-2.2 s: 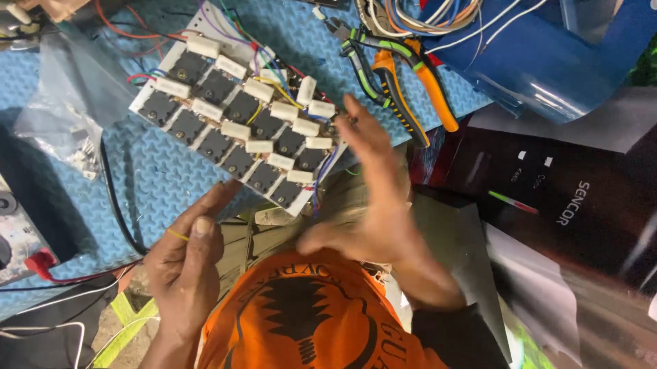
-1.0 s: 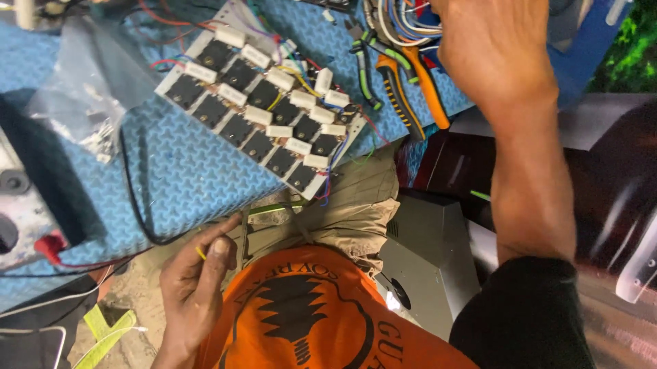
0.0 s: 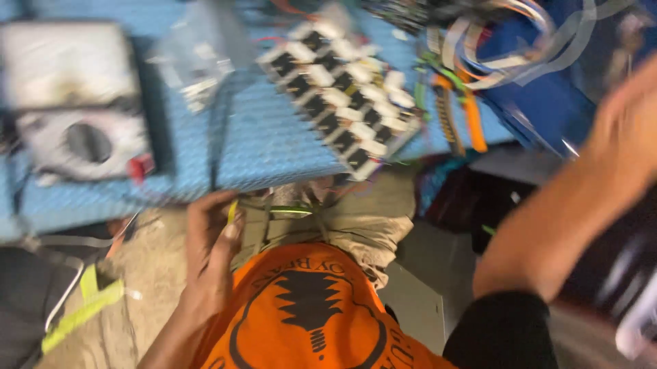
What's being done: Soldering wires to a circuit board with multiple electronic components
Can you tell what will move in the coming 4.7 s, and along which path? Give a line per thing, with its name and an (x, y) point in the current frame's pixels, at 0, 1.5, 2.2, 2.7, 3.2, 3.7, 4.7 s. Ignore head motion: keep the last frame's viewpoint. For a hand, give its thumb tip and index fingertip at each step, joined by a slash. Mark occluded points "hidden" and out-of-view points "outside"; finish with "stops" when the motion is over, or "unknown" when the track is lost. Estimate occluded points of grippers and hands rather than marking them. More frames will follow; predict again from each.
blue-handled soldering iron: hidden outside (358, 229) (358, 220) (350, 220) stops
thin yellow wire: (232, 211) (126, 309) (258, 222) (277, 198) (274, 207) (272, 210) (284, 214)
left hand: (230, 225)/(232, 199) (126, 320)/(127, 314) (253, 229)/(256, 224) (281, 201)/(279, 192) (280, 203)/(280, 199) (278, 204)/(280, 202) (291, 205)/(293, 203)

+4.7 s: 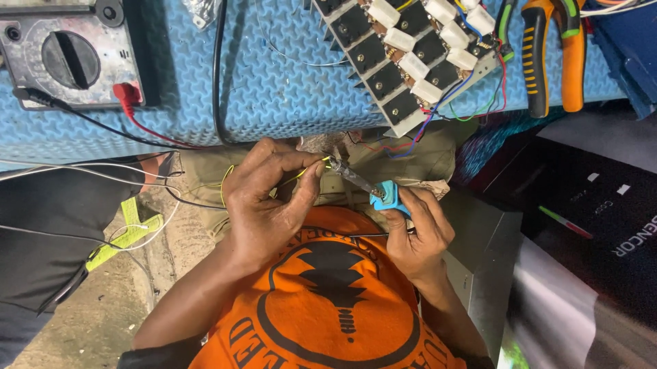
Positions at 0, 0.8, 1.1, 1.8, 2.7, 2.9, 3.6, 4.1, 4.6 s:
blue-handled soldering iron: (381, 194) (381, 195) (381, 195) (386, 197) (383, 198) (383, 199) (416, 213) (409, 211) (405, 210)
thin yellow wire: (306, 170) (307, 173) (307, 173) (311, 173) (315, 175) (314, 177) (356, 207) (357, 210) (360, 212)
left hand: (316, 161)/(319, 160) (318, 164)/(323, 164) (316, 166)/(323, 169) (319, 167)/(323, 164) (321, 169)/(328, 167) (321, 170)/(328, 168) (365, 202)/(374, 200) (367, 207)/(374, 205) (371, 211)/(378, 209)
right hand: (385, 204)/(396, 189) (387, 205)/(398, 191) (386, 206)/(398, 192) (391, 208)/(403, 194) (389, 208)/(401, 194) (388, 208)/(398, 194) (387, 208)/(387, 197) stops

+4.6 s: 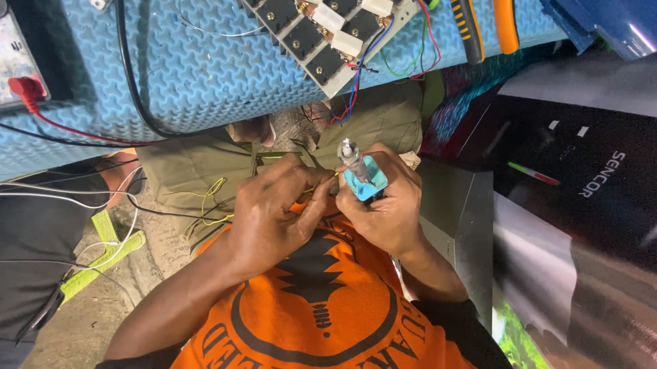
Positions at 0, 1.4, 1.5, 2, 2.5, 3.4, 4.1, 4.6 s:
blue-handled soldering iron: (362, 174) (408, 162) (405, 162) (376, 170) (398, 158) (417, 130) (451, 151) (470, 164)
thin yellow wire: (316, 184) (287, 189) (288, 190) (303, 173) (296, 169) (168, 52) (147, 134) (251, 147)
left hand: (326, 181)/(333, 178) (301, 186)/(302, 176) (303, 186)/(303, 178) (301, 176)/(294, 176) (290, 174)/(287, 173) (160, 65)/(176, 64) (84, 7)/(83, 12) (211, 67)/(206, 71)
right hand: (346, 176)/(341, 170) (328, 178)/(323, 174) (326, 178)/(323, 174) (320, 171)/(321, 165) (330, 163)/(326, 159) (352, 150)/(356, 142) (389, 161)/(390, 156) (407, 163)/(407, 159)

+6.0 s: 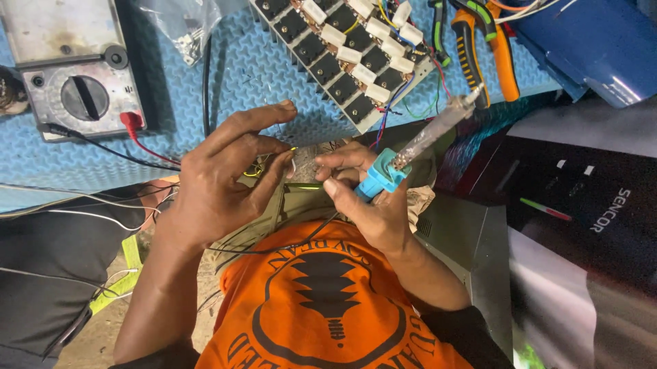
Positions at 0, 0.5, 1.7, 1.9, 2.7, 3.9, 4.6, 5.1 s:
blue-handled soldering iron: (398, 164) (404, 164) (374, 150) (386, 157) (372, 160) (375, 186) (367, 184) (366, 185)
thin yellow wire: (259, 167) (252, 159) (295, 158) (299, 156) (306, 163) (281, 170) (278, 172) (276, 171)
silver solder wire: (294, 164) (312, 148) (295, 133) (293, 130) (297, 140) (275, 128) (267, 120) (262, 115)
left hand: (287, 158)/(285, 151) (286, 136)/(284, 131) (295, 159)/(294, 159) (298, 158)/(296, 157) (303, 163)/(302, 163) (294, 163)/(292, 167) (290, 163)/(291, 165) (289, 164)/(287, 164)
right hand: (329, 181)/(322, 163) (334, 163)/(338, 158) (319, 150)/(317, 136) (324, 158)/(322, 150) (316, 166)/(315, 159) (386, 196)/(389, 185) (373, 194)/(381, 181) (371, 198)/(385, 185)

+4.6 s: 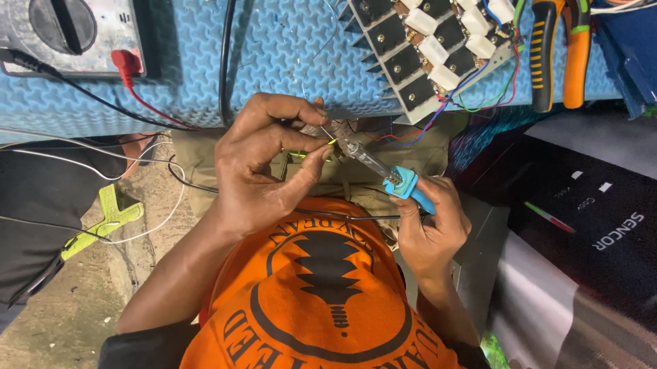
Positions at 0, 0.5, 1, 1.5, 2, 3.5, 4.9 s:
thin yellow wire: (306, 153) (304, 152) (306, 152) (303, 155) (304, 155) (256, 134) (279, 127)
silver solder wire: (305, 87) (300, 79) (301, 76) (300, 78) (302, 79) (273, 63) (296, 59)
left hand: (323, 145)/(323, 148) (322, 146)/(320, 146) (321, 150)/(321, 147) (320, 149)/(320, 148) (321, 151)/(321, 149) (241, 96)/(257, 98) (310, 108)/(308, 110)

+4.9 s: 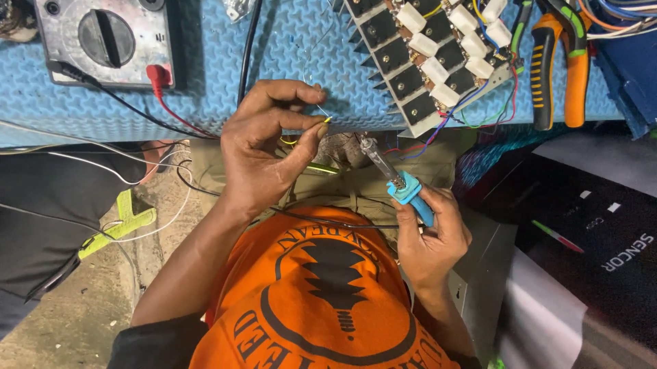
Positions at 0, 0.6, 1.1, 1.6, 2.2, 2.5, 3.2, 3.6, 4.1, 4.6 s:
blue-handled soldering iron: (400, 184) (394, 182) (383, 172) (384, 171) (384, 171) (392, 175) (465, 204) (562, 209) (562, 201) (596, 201)
thin yellow wire: (294, 140) (291, 143) (295, 141) (296, 143) (296, 145) (296, 144) (307, 107) (303, 129) (289, 84) (269, 104)
silver solder wire: (311, 80) (306, 80) (306, 77) (308, 79) (310, 82) (308, 82) (290, 52) (284, 25) outside outside
left hand: (323, 124)/(320, 126) (317, 125)/(317, 129) (320, 128)/(320, 128) (322, 128)/(324, 129) (322, 129)/(322, 130) (321, 128)/(322, 129) (307, 101)/(302, 104) (304, 68)/(298, 69) outside (251, 34)/(251, 30)
right hand: (401, 200)/(416, 190) (393, 195)/(408, 185) (387, 186)/(400, 176) (388, 186)/(402, 175) (386, 186)/(401, 176) (395, 189)/(411, 181) (445, 220)/(472, 209) (527, 232)/(549, 218) (536, 227)/(548, 208) (564, 232)/(594, 229)

